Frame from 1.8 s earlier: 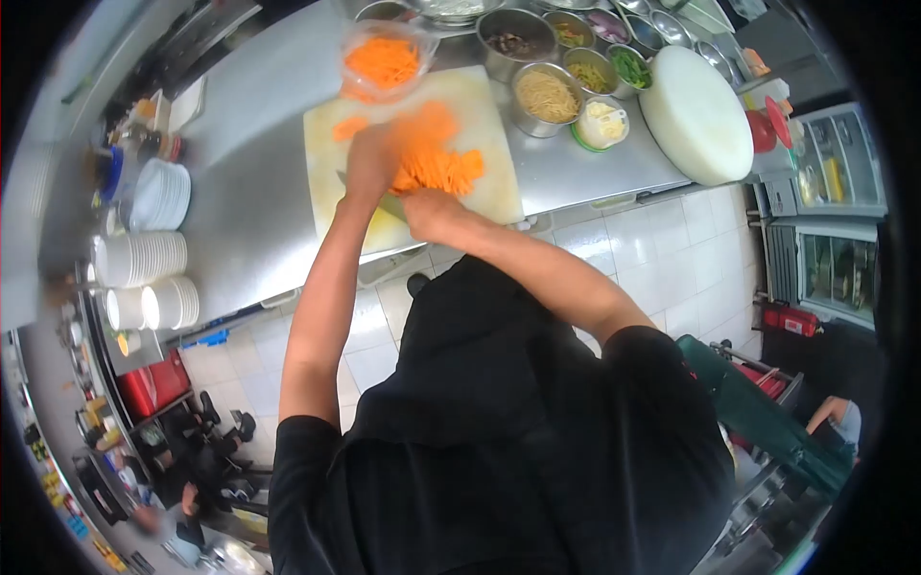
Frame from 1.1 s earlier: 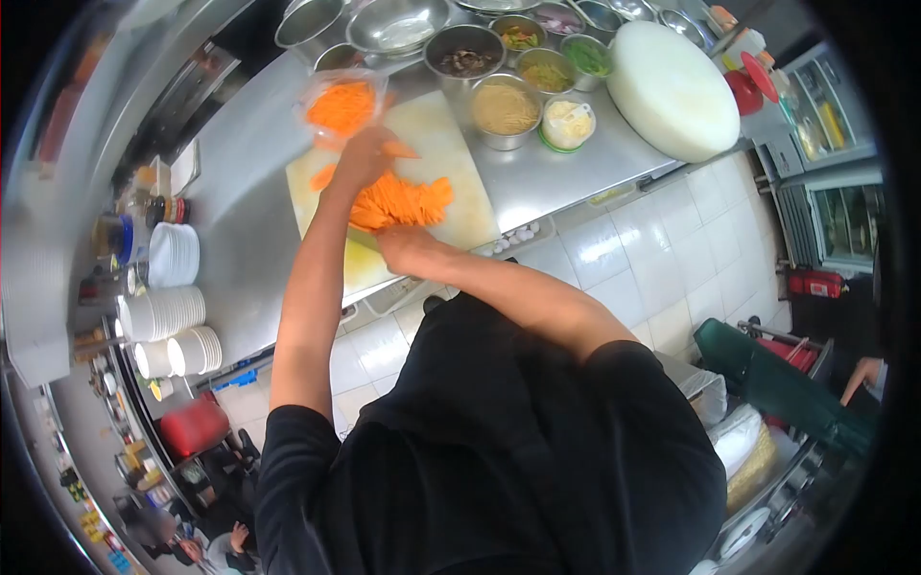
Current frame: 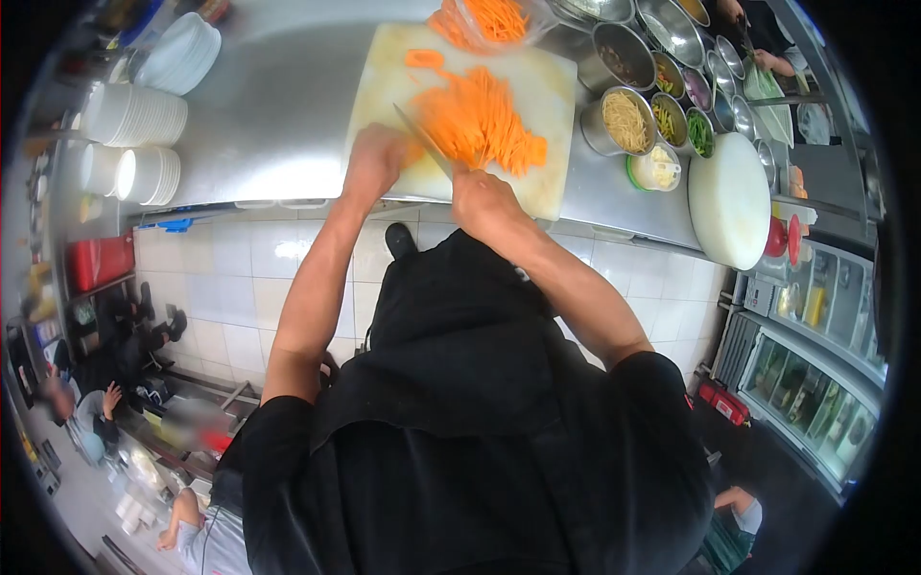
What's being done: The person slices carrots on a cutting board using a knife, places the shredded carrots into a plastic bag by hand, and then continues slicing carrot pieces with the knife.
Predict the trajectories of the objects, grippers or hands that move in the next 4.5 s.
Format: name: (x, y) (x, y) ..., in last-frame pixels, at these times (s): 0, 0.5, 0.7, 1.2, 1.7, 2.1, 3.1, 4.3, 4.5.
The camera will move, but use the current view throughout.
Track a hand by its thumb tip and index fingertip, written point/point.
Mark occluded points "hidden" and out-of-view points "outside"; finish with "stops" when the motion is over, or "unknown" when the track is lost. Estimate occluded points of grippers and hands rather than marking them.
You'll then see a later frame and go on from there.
steel cleaver knife: (429, 147) (413, 143) (413, 144) (412, 146) (407, 147) (404, 148) (401, 155) (398, 160) (397, 164)
stack of carrot slices: (410, 151) (408, 155) (407, 155) (404, 159) (400, 161) (399, 160) (397, 163) (392, 165) (391, 169)
left hand: (400, 144)/(403, 136) (397, 145)/(402, 137) (399, 146)/(404, 139) (395, 150)/(398, 147) (386, 144)/(394, 143) (386, 150)/(392, 146) (384, 155)/(387, 152) (377, 157)/(381, 154) (377, 164)/(382, 161)
right hand: (465, 183)/(465, 178) (448, 178)/(449, 175) (455, 183)/(455, 180) (453, 178)/(451, 172) (442, 176)/(443, 174) (446, 183)/(444, 170) (436, 186)/(436, 181) (435, 181)/(435, 174) (436, 192)/(435, 184)

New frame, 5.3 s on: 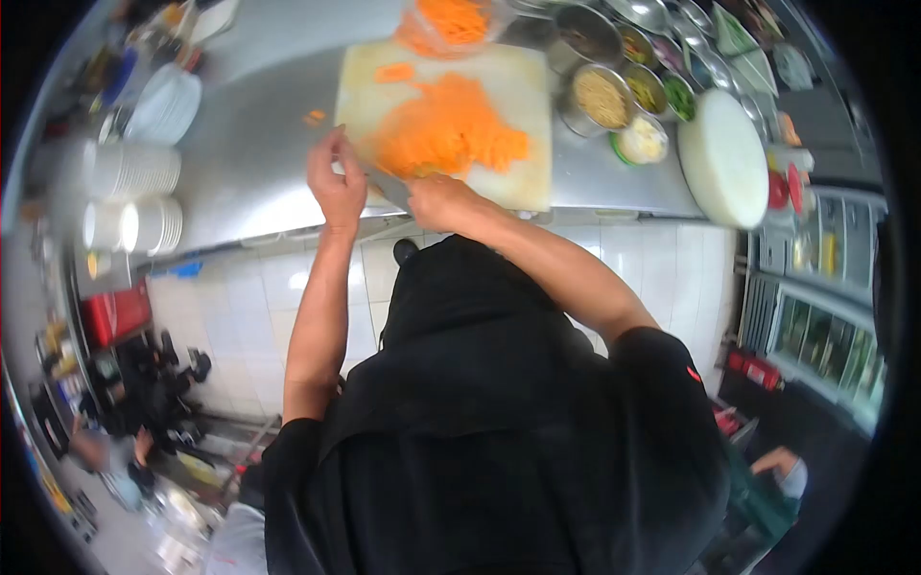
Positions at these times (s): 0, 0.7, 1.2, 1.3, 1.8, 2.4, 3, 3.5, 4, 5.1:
steel cleaver knife: (386, 184) (422, 144) (407, 152) (400, 160) (403, 169) (390, 175) (388, 179) (384, 183) (385, 184) (570, 123)
small stack of carrot slices: (517, 145) (518, 149) (387, 173) (385, 177) (386, 176) (393, 179) (392, 183) (390, 185) (390, 185) hidden
left hand: (346, 141)/(344, 126) (512, 141)/(518, 134) (370, 176)/(375, 168) (369, 182)/(372, 170) (383, 179)/(375, 165) (385, 178)/(382, 169) (380, 182)/(380, 177) (378, 183)/(378, 178) (379, 186)/(378, 182) (448, 149)/(430, 108)
right hand: (424, 199)/(418, 189) (424, 180)/(417, 166) (449, 179)/(441, 170) (449, 184)/(445, 173) (462, 194)/(458, 183) (453, 192)/(449, 185) (450, 187)/(446, 180) (447, 185)/(442, 179) (446, 187)/(443, 182) (608, 159)/(605, 155)

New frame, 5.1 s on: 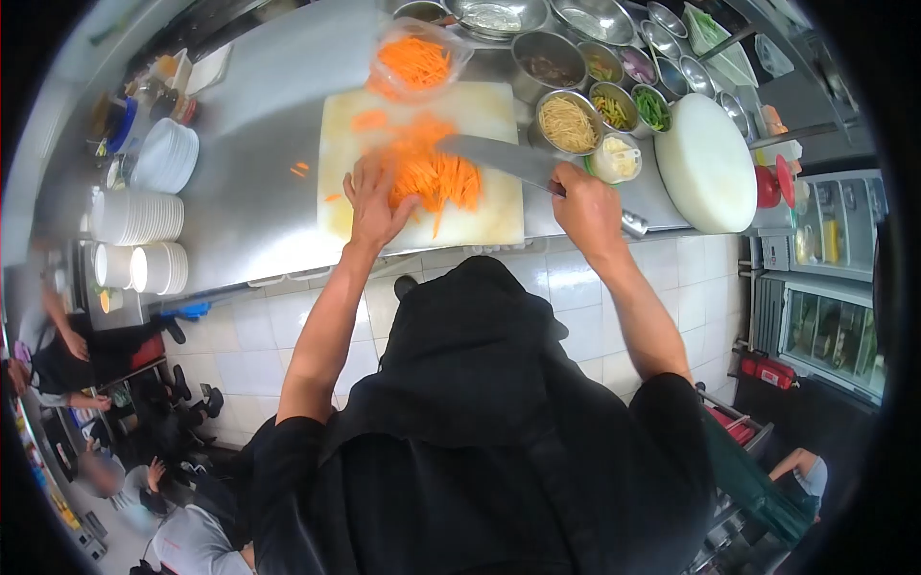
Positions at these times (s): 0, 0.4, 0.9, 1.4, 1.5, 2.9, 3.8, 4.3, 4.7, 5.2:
steel cleaver knife: (511, 160) (504, 119) (464, 103) stops
pile of shredded carrots: (429, 170) (422, 169) (415, 167) (407, 144) (403, 149) (410, 147) (415, 162) (415, 162) (408, 160) (391, 173)
left hand: (417, 193)/(397, 155) (358, 157)/(345, 148) (403, 65)/(380, 62) (394, 57)/(384, 49) (389, 48)/(386, 46) (387, 43)/(361, 43) (378, 39)/(370, 47) (352, 50)/(354, 56) (324, 169)/(305, 154) (295, 171)/(302, 156)
right hand: (565, 186)/(562, 183) (491, 175)/(494, 157) (399, 176)/(414, 133) (429, 123)/(443, 93) (426, 86)/(439, 60) (426, 129)/(427, 106) (461, 33)/(465, 32) (452, 27)/(460, 24) (419, 118)/(423, 102) (452, 154)/(443, 137)

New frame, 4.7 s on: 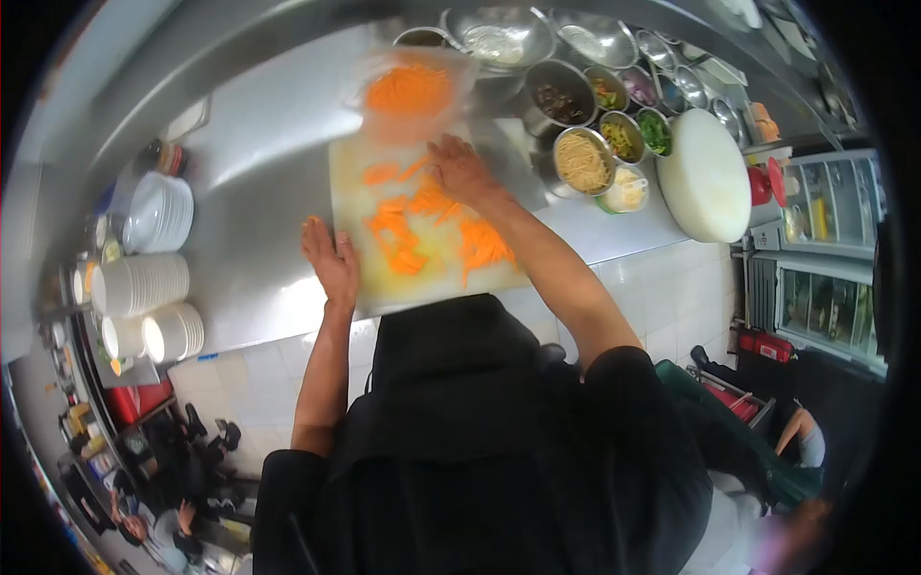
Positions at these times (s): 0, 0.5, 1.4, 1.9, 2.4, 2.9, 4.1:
steel cleaver knife: (505, 161) (505, 161) (512, 201) (512, 231) (511, 190) (492, 182) (492, 182)
pile of shredded carrots: (432, 216) (419, 235) (444, 237) (471, 251) (452, 238) (453, 239) (450, 227)
left hand: (344, 230)/(321, 214) (309, 229)/(314, 212) (378, 234)/(373, 210) (460, 244)/(456, 206) (419, 229)/(393, 195) (441, 260)/(426, 203) (382, 48)/(395, 61)
right hand: (434, 165)/(436, 146) (481, 214)/(471, 196) (527, 270)/(534, 237) (571, 279)/(552, 249) (549, 250)/(543, 224) (467, 292)/(491, 230) (391, 78)/(403, 71)

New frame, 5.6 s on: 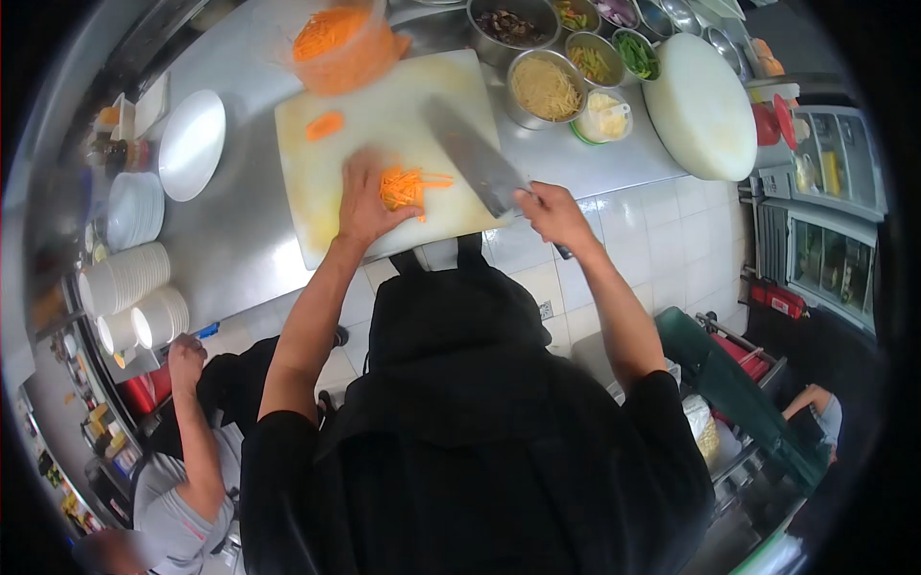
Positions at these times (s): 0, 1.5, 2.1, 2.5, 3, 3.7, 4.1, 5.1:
steel cleaver knife: (478, 162) (485, 141) (487, 164) (437, 197) (407, 192) (406, 204) stops
clear plastic bag of shredded carrots: (340, 43) (346, 40) (341, 68) stops
pile of shredded carrots: (404, 187) (340, 22) hidden hidden hidden hidden hidden hidden
carrot chunk: (324, 126) (324, 126) (325, 127) (376, 176) (389, 197) stops
left hand: (418, 204)/(375, 148) outside (325, 133)/(322, 109) (381, 179)/(376, 181) (377, 196)/(385, 183) stops
right hand: (517, 195)/(527, 204) (515, 192)/(517, 209) (504, 207)/(508, 217) (472, 229)/(482, 233) (437, 222)/(441, 208) (446, 247)/(448, 240) stops

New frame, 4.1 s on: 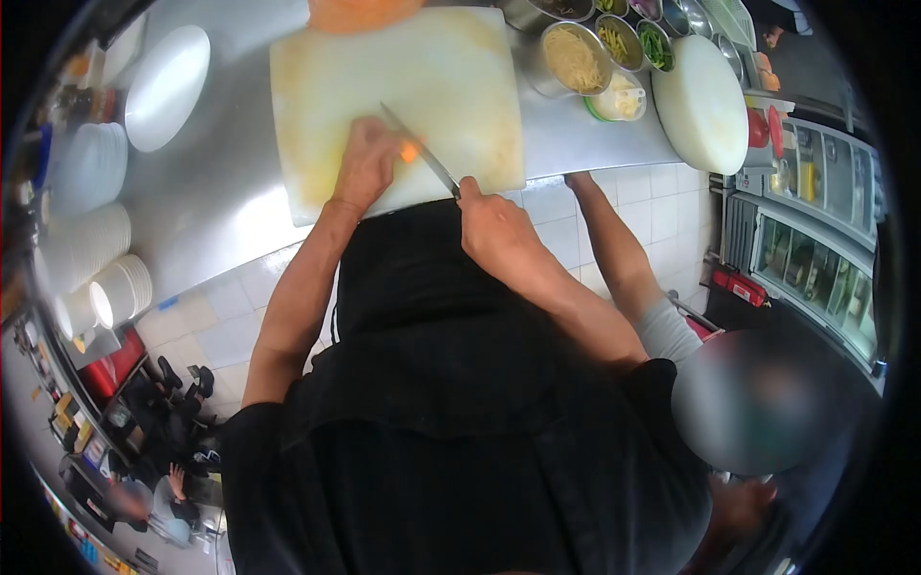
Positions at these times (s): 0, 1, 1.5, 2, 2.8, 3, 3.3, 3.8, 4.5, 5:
steel cleaver knife: (426, 154) (422, 152) (416, 155) (423, 158) (418, 155) (415, 154) (417, 149) (447, 136) (481, 138) (426, 160)
carrot chunk: (407, 149) (408, 147) (406, 147) (406, 145) (408, 145) (406, 144) (402, 145) (405, 148) (418, 138) (383, 153)
left hand: (398, 142)/(399, 136) (390, 142)/(392, 136) (389, 143)/(392, 139) (385, 137)/(389, 134) (384, 137)/(389, 134) (383, 136)/(388, 132) (374, 152)/(382, 143) (371, 148)/(369, 133) (405, 148)/(417, 130) (354, 161)/(369, 142)
right hand: (474, 207)/(472, 196) (471, 208)/(470, 197) (459, 199)/(457, 189) (474, 207)/(472, 196) (467, 198)/(465, 188) (460, 196)/(457, 186) (462, 191)/(461, 179) (480, 181)/(490, 176) (507, 178)/(515, 174) (460, 189)/(467, 183)

